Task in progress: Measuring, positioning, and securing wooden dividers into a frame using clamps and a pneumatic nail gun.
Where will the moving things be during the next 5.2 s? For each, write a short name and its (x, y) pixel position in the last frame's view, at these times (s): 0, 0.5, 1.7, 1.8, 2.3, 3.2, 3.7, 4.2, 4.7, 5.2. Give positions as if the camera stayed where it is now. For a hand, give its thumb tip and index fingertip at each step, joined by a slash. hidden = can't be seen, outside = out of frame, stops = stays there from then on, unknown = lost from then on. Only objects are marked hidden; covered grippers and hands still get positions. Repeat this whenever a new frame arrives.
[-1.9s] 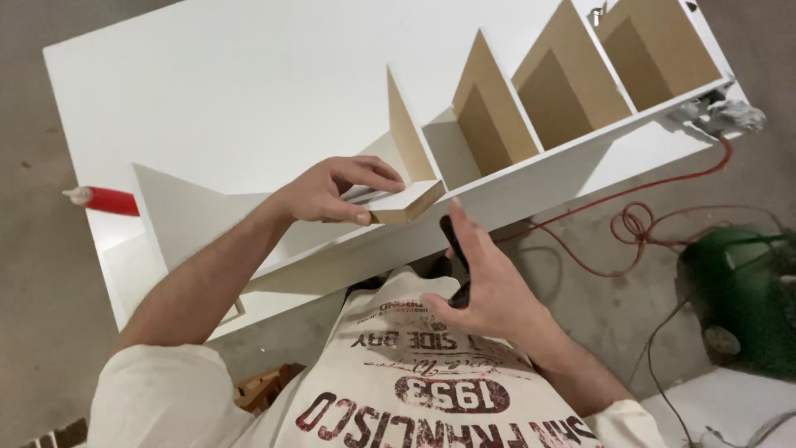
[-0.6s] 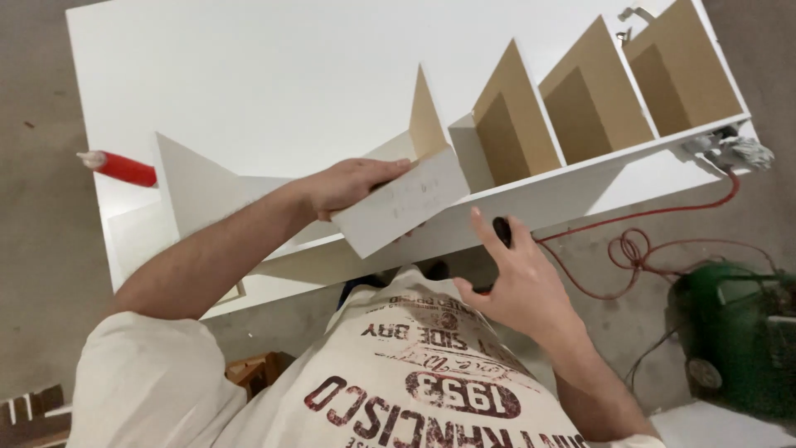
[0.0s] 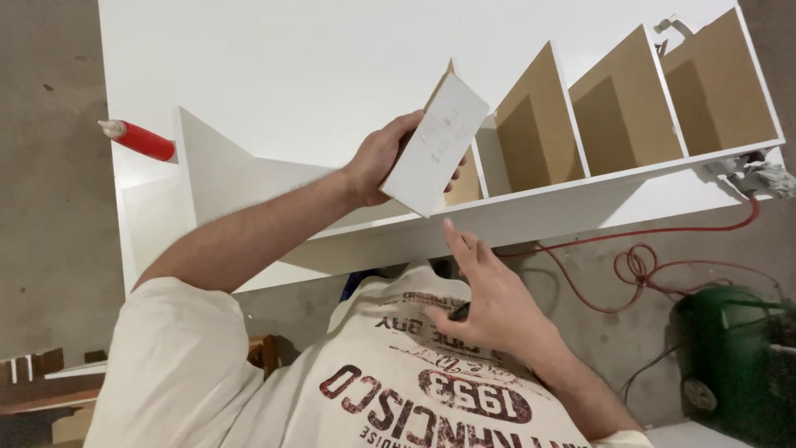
small white-faced wooden block: (435, 142) (427, 127) (407, 130) (408, 131) (400, 122) (382, 107) (410, 127) (440, 146) (439, 143) (413, 147)
black spring clamp with orange tips: (463, 299) (422, 255) (478, 244) (464, 243) (473, 242) (489, 235) (509, 251) (487, 280) (476, 274) (531, 267)
left hand: (427, 112)/(457, 139) (400, 100)/(445, 123) (380, 102)/(416, 120) (384, 103)/(417, 121) (375, 93)/(409, 108) (357, 78)/(391, 87) (425, 159)/(398, 78) (407, 182)/(381, 114) (411, 200)/(425, 126) (384, 150)/(412, 136)
right hand: (431, 311)/(449, 220) (385, 286)/(399, 194) (413, 261)/(434, 184) (399, 263)/(415, 183) (413, 258)/(422, 184) (444, 264)/(466, 180) (484, 283)/(496, 197) (558, 251)/(481, 167) (534, 282)/(441, 177) (593, 296)/(547, 180)

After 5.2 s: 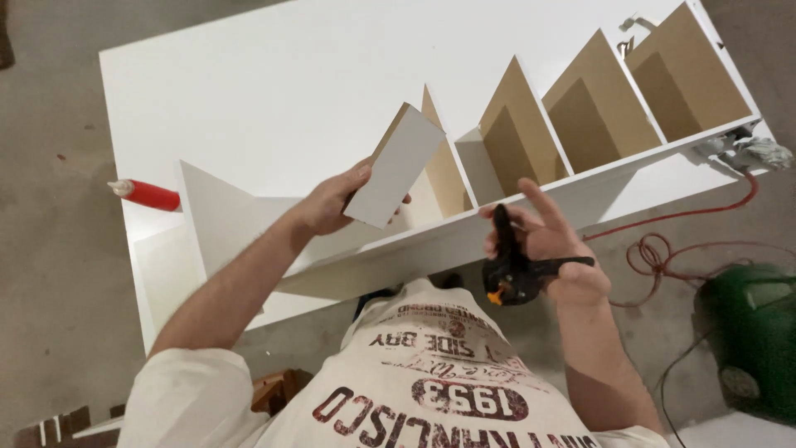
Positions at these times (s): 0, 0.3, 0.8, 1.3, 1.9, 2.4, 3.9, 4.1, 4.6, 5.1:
small white-faced wooden block: (394, 165) (391, 200) (430, 214) (430, 216) (431, 216) (417, 218) (410, 216) (408, 217) (414, 223) (414, 223)
black spring clamp with orange tips: (516, 265) (537, 273) (538, 275) (533, 267) (521, 230) (442, 203) (429, 205) (430, 209) (436, 210) (436, 210)
left hand: (367, 172)/(393, 156) (384, 189)/(400, 187) (418, 212)/(428, 209) (419, 219)/(429, 215) (424, 220)/(428, 212) (422, 220)/(429, 216) (429, 218)/(427, 215) (427, 218)/(425, 214) (405, 265)/(404, 262) (423, 326)/(425, 299)
right hand: (576, 286)/(521, 181) (627, 284)/(553, 193) (603, 280)/(563, 200) (588, 280)/(564, 195) (549, 254)/(568, 159) (447, 195)/(442, 166) (428, 205)/(430, 151) (473, 229)/(462, 132) (506, 255)/(510, 251) (429, 377)/(409, 336)

